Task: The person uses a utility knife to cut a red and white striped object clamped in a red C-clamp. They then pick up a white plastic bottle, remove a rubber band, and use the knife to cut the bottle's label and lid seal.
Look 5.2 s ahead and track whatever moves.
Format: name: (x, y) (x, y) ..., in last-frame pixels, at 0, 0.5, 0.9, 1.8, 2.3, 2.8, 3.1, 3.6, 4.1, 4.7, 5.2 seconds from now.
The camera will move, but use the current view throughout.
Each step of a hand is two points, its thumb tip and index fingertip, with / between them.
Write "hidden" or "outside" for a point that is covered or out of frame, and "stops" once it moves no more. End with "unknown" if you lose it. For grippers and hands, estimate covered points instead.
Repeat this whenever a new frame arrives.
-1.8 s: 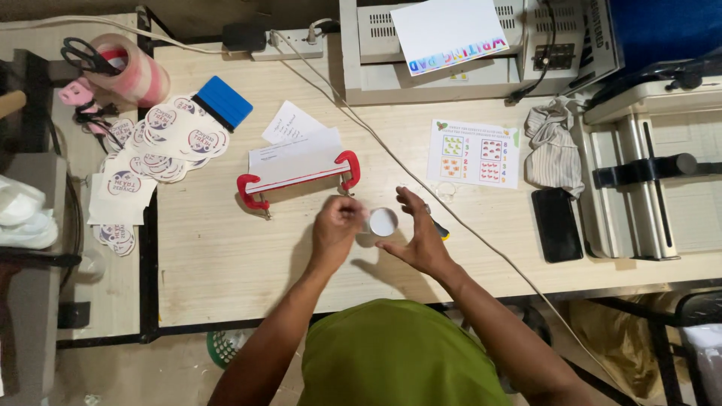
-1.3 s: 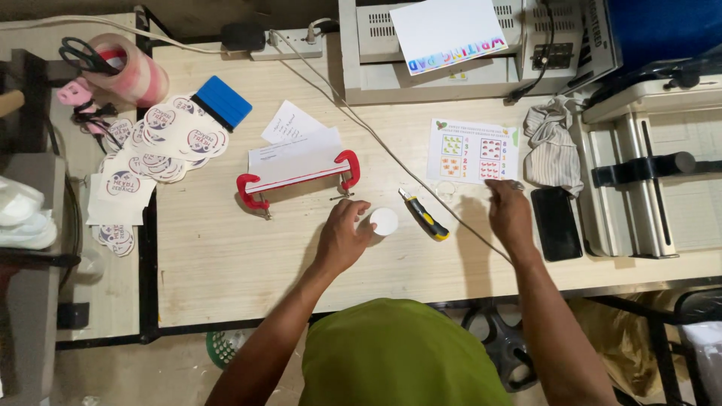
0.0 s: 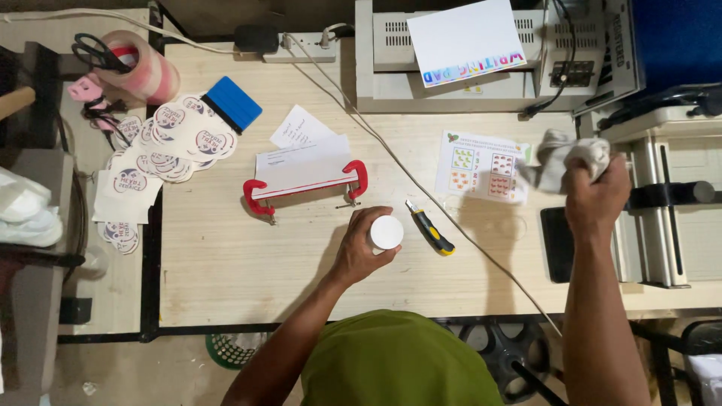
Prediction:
white plastic glue bottle: (385, 233) hidden hidden (378, 250) (381, 249) (380, 250) (380, 250) (379, 251) (386, 249) (382, 256) (389, 256)
striped gray cloth: (566, 161) (394, 249) (381, 250) (398, 242) (410, 239) (388, 250) (390, 253) (539, 185) (555, 200) stops
left hand: (398, 249)/(388, 214) (407, 262)/(396, 231) (400, 261)/(386, 226) (396, 253)/(381, 220) (398, 256)/(384, 221) (407, 260)/(389, 218) (405, 266)/(388, 220) (391, 259)/(379, 224) (365, 230)/(386, 216) (354, 227)/(394, 228) (365, 242)/(380, 219)
right hand: (575, 171)/(574, 167) (401, 238)/(407, 217) (391, 239)/(393, 212) (401, 233)/(398, 209) (414, 227)/(414, 206) (409, 258)/(398, 231) (390, 273)/(376, 254) (539, 181)/(556, 160) (439, 232)/(433, 217) (401, 271)/(401, 230) (410, 268)/(409, 223)

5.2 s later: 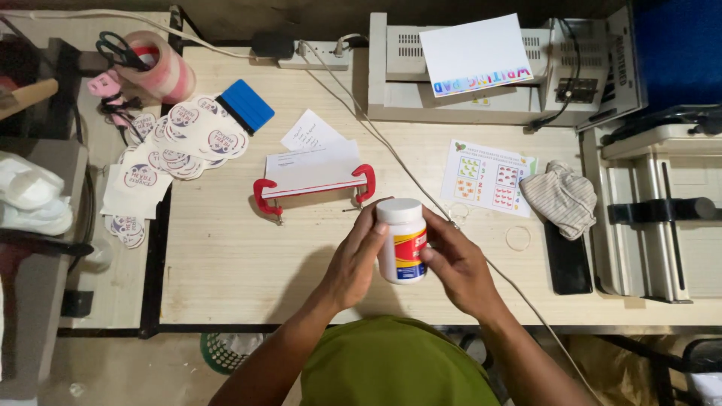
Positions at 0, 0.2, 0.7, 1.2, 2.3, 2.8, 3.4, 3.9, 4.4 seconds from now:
white plastic glue bottle: (402, 240) (407, 245) (409, 247) (410, 245) (393, 229) (394, 231) (400, 231) (395, 231) (395, 226)
left hand: (380, 224)/(393, 206) (395, 232)/(391, 210) (413, 246)/(387, 210) (429, 254)/(382, 209) (418, 255)/(376, 208) (424, 262)/(372, 209) (418, 264)/(388, 214) (410, 255)/(379, 208) (421, 259)/(377, 204)
right hand: (421, 253)/(420, 212) (432, 249)/(421, 213) (440, 249)/(419, 216) (435, 252)/(408, 221) (419, 236)/(420, 217) (425, 236)/(427, 229) (427, 232)/(435, 224) (426, 238)/(425, 220) (424, 234)/(428, 228)

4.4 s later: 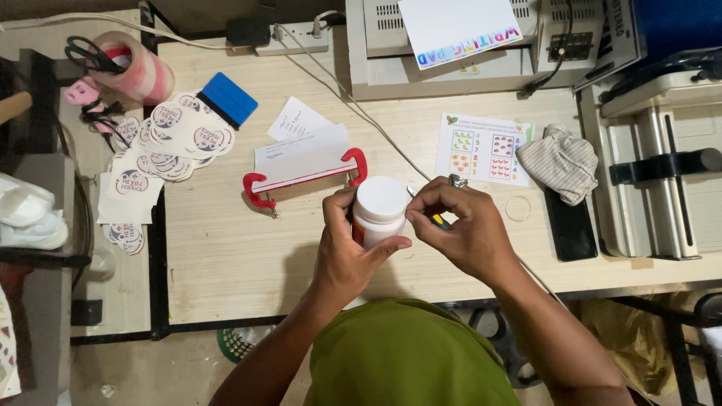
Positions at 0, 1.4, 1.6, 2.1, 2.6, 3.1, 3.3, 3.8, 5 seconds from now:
white plastic glue bottle: (380, 214) (368, 213) (360, 209) (359, 209) (363, 209) (365, 212) (369, 212) (364, 209) (368, 214)
yellow and black utility knife: (438, 220) (441, 188) (411, 221) (410, 222) (427, 222) (434, 219) (436, 220) (431, 210) (431, 199)
left hand: (409, 245)/(360, 193) (356, 213)/(356, 173) (355, 214)/(348, 172) (362, 219)/(344, 172) (367, 222)/(345, 176) (359, 222)/(352, 176) (371, 226)/(351, 176) (381, 232)/(346, 178) (357, 215)/(355, 177)
right hand: (411, 219)/(414, 213) (433, 203)/(434, 165) (419, 235)/(404, 200) (414, 240)/(396, 205) (408, 237)/(398, 206) (416, 228)/(420, 192) (402, 226)/(404, 200) (396, 219)/(397, 203) (402, 206)/(401, 200)

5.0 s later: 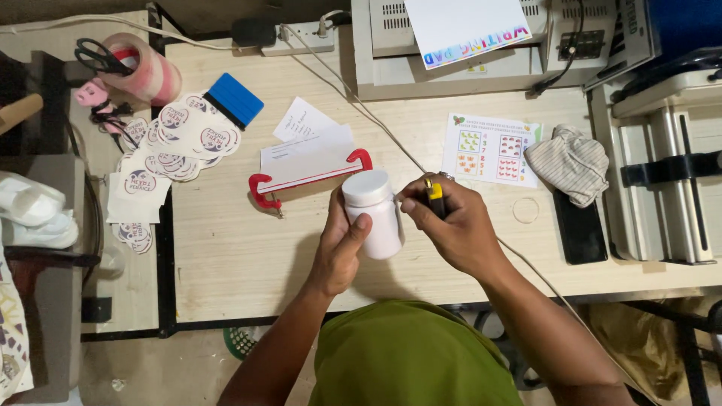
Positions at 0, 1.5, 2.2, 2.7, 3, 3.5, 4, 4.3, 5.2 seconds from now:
yellow and black utility knife: (435, 200) (434, 230) (437, 231) (430, 224) (427, 227) (427, 228) (456, 222) (436, 218) (426, 223)
left hand: (362, 215)/(361, 177) (380, 225)/(359, 175) (385, 229)/(355, 176) (384, 231)/(349, 176) (385, 231)/(345, 179) (379, 234)/(352, 181) (367, 227)/(366, 186) (378, 230)/(363, 182) (385, 231)/(369, 183)
right hand: (407, 207)/(407, 200) (423, 237)/(419, 204) (424, 236)/(421, 200) (418, 231)/(419, 193) (412, 234)/(417, 195) (407, 235)/(413, 200) (418, 226)/(427, 193) (405, 226)/(410, 202) (415, 224)/(418, 207)

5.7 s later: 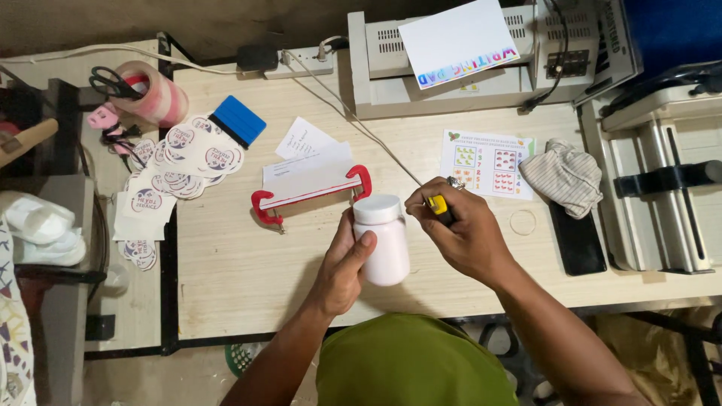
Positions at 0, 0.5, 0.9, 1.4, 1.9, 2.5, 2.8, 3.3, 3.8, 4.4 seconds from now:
white plastic glue bottle: (381, 239) (377, 235) (373, 229) (369, 228) (368, 222) (366, 232) (370, 235) (364, 233) stops
yellow and black utility knife: (441, 210) (432, 233) (427, 240) (423, 243) (439, 251) (438, 259) (438, 265) (433, 265) (428, 264) (427, 261)
left hand: (369, 233)/(379, 206) (365, 232)/(370, 200) (371, 239)/(359, 191) (372, 242)/(356, 191) (381, 252)/(351, 190) (382, 264)/(350, 196) (383, 273)/(352, 201) (360, 261)/(344, 192) (362, 262)/(345, 192) (360, 254)/(349, 193)
right hand: (421, 218)/(414, 205) (425, 238)/(425, 210) (418, 248)/(406, 213) (416, 249)/(402, 215) (429, 254)/(414, 223) (429, 264)/(417, 239) (428, 266)/(422, 245) (423, 262)/(419, 238) (415, 258)/(407, 233) (420, 268)/(403, 233)

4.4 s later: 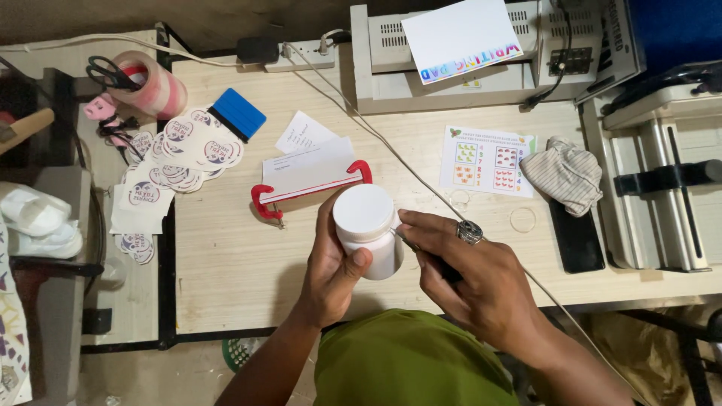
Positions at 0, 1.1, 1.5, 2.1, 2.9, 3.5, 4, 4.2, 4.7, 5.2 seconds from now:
white plastic glue bottle: (368, 231) (375, 256) (376, 259) (379, 262) (381, 258) (374, 234) (370, 231) (377, 232) (394, 229) (394, 229)
yellow and black utility knife: (432, 258) (440, 236) (443, 239) (441, 236) (469, 204) (482, 190) (477, 211) (494, 225) stops
left hand: (363, 250)/(352, 188) (357, 237)/(382, 201) (360, 237)/(383, 203) (364, 239)/(388, 208) (371, 234)/(390, 213) (363, 218)/(373, 193) (357, 217)/(371, 198) (360, 217)/(381, 198) (377, 221)/(374, 199) (373, 210)/(370, 207)
right hand: (424, 265)/(409, 229) (440, 249)/(410, 229) (443, 251)/(411, 233) (436, 249)/(409, 230) (429, 242)/(397, 212) (468, 194)/(472, 172) (473, 213)/(480, 194) (428, 236)/(454, 179) (400, 269)/(404, 204) (397, 271)/(412, 200)

